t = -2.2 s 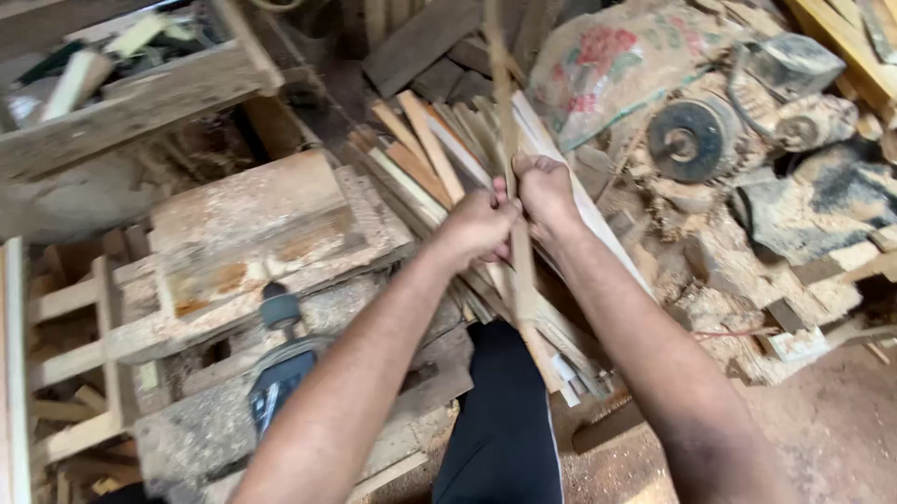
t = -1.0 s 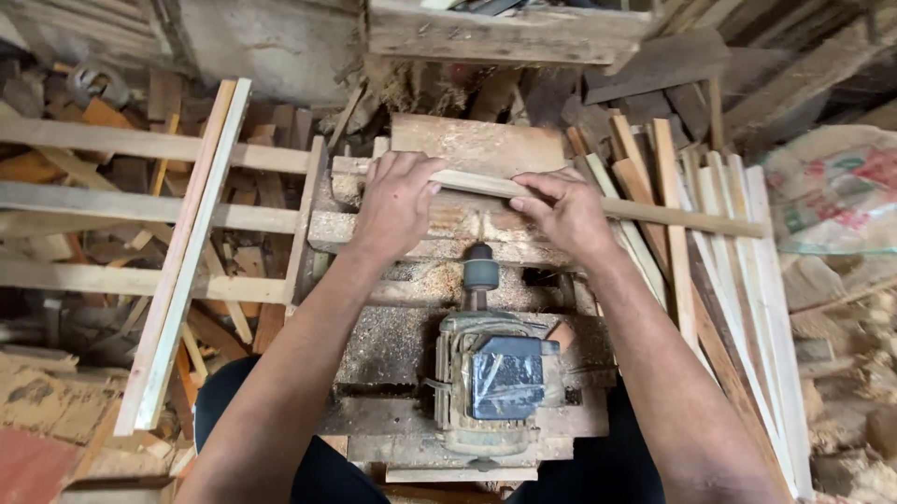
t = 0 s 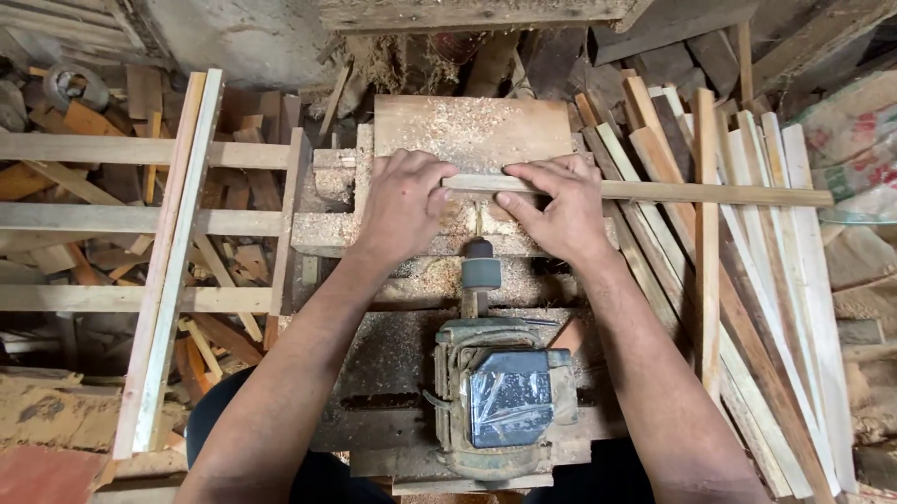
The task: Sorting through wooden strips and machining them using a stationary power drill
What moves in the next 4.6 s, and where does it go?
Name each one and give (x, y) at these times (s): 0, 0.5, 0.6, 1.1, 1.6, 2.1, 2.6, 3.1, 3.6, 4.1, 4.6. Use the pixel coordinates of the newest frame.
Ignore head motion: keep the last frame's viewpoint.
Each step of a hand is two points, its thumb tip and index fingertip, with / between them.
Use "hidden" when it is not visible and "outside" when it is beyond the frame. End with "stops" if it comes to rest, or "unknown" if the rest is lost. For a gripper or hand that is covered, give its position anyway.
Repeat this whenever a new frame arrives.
long tan wooden strip: (631, 190) (647, 194) (648, 195) (648, 196) (649, 196) (647, 199) (641, 196) (632, 195) (632, 197) (620, 192) (619, 195)
left hand: (447, 191)/(455, 175) (463, 197)/(468, 182) (461, 196)/(468, 181) (462, 197)/(468, 184) (465, 200)/(467, 185) (468, 201)/(468, 189) (465, 198)/(471, 179) (450, 197)/(454, 185) (452, 204)/(453, 189) (452, 196)/(455, 181) (446, 198)/(447, 187)
right hand: (500, 201)/(508, 173) (515, 201)/(526, 185) (518, 200)/(528, 184) (520, 203)/(528, 185) (514, 199)/(526, 185) (515, 200)/(527, 190) (511, 204)/(523, 186) (512, 203)/(528, 187) (514, 202)/(529, 190) (507, 201)/(521, 181) (513, 201)/(532, 186)

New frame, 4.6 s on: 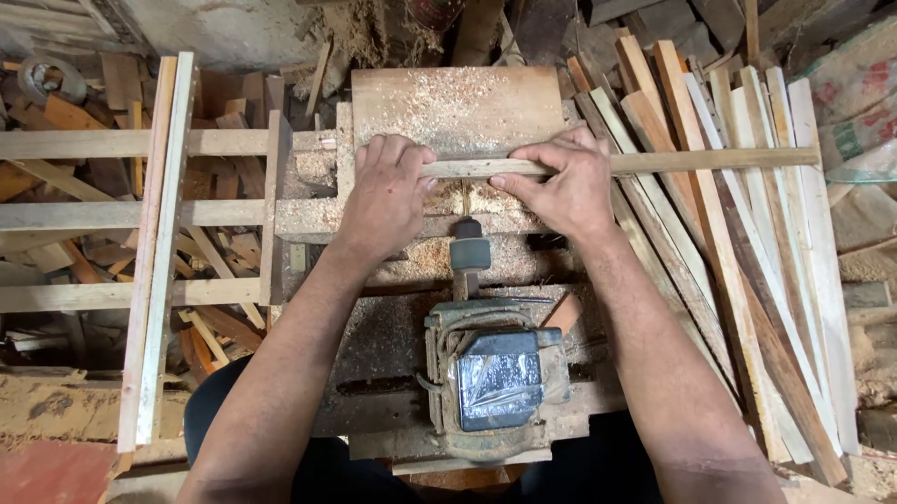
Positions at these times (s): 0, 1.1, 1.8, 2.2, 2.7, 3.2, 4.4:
long tan wooden strip: (608, 164) (592, 165) (590, 167) (584, 168) (568, 167) (564, 169) (549, 167)

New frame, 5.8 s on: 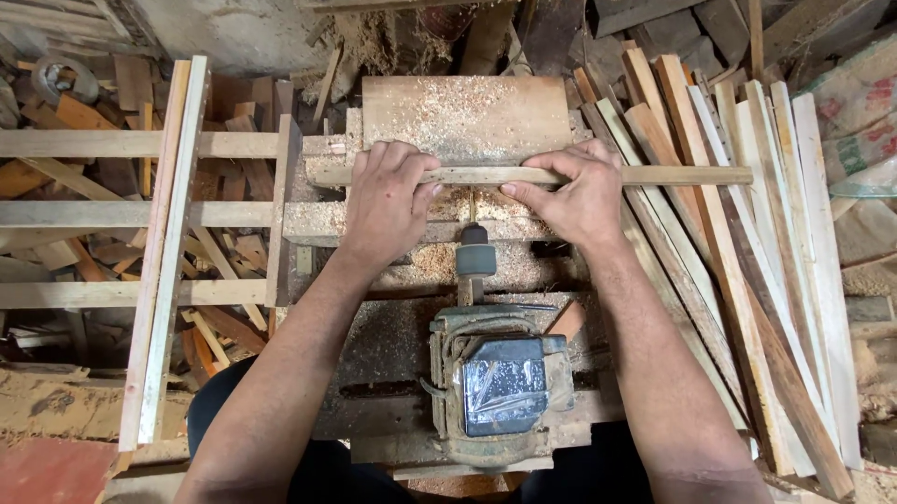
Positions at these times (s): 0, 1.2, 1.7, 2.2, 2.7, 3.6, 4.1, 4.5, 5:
long tan wooden strip: (534, 175) (512, 174) (511, 179) (491, 174) (490, 177) (466, 174) (465, 178) (457, 168) (444, 175)

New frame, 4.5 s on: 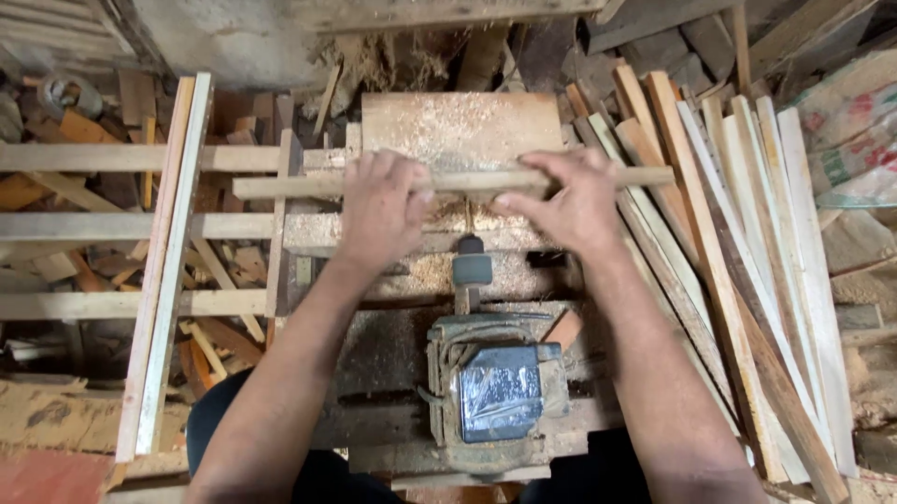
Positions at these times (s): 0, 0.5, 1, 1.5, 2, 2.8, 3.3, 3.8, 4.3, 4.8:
long tan wooden strip: (454, 181) (441, 187) (440, 192) (420, 185) (420, 187) (403, 185) (396, 188) (397, 190) (376, 186) (374, 192)
right hand: (505, 203)/(523, 166) (511, 197)/(528, 178) (511, 201)/(527, 184) (510, 197)/(526, 179) (507, 194)/(525, 179) (511, 196)/(528, 179) (508, 194)/(527, 180) (508, 197)/(526, 183) (496, 195)/(513, 180) (495, 198)/(512, 185)

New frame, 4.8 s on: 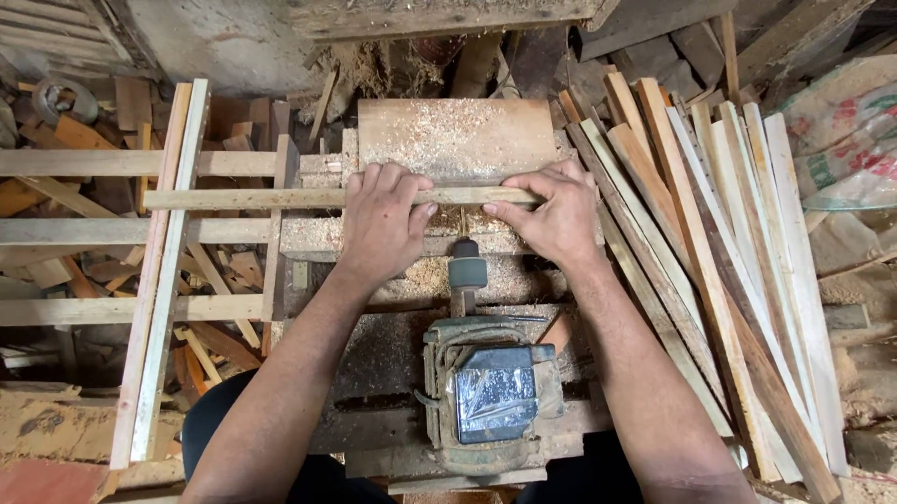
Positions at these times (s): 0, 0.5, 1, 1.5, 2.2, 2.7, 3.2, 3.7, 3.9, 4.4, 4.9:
long tan wooden strip: (371, 197) (361, 189) (349, 192) (347, 197) (333, 188) (328, 196) (330, 198) (311, 194) (309, 197) (306, 199) (294, 192)

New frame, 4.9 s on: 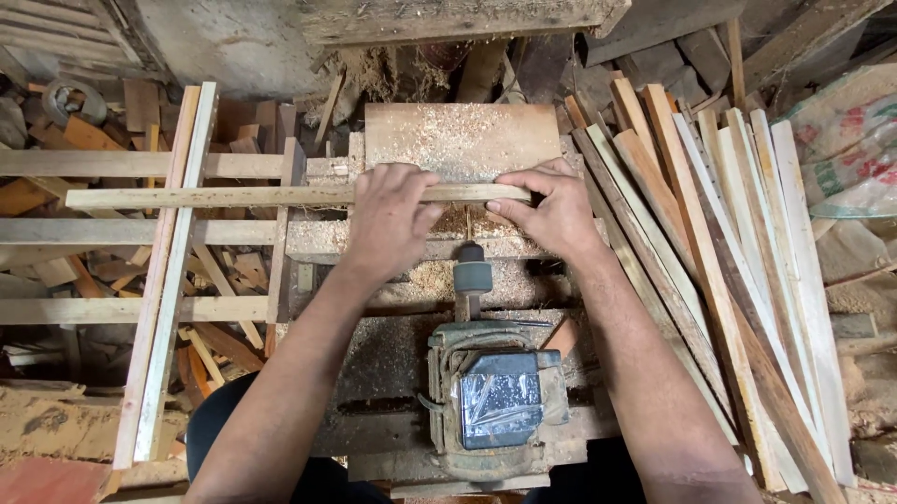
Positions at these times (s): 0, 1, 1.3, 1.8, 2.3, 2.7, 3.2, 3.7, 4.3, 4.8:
long tan wooden strip: (301, 196) (293, 204) (279, 196) (275, 203) (271, 203) (256, 201) (251, 210) (249, 210) (246, 212) (235, 216)
left hand: (442, 204)/(438, 186) (439, 199)/(434, 193) (441, 203)/(440, 189) (440, 207)/(438, 196) (442, 200)/(437, 192) (445, 205)/(443, 189) (443, 208)/(439, 195) (440, 210)/(442, 200) (439, 222)/(440, 205) (541, 27)/outside
right hand: (495, 209)/(500, 188) (495, 207)/(504, 181) (489, 213)/(493, 190) (491, 214)/(496, 194) (492, 213)/(496, 185) (489, 206)/(488, 187) (487, 207)/(487, 191) (487, 212)/(489, 198) (493, 221)/(486, 200) outside

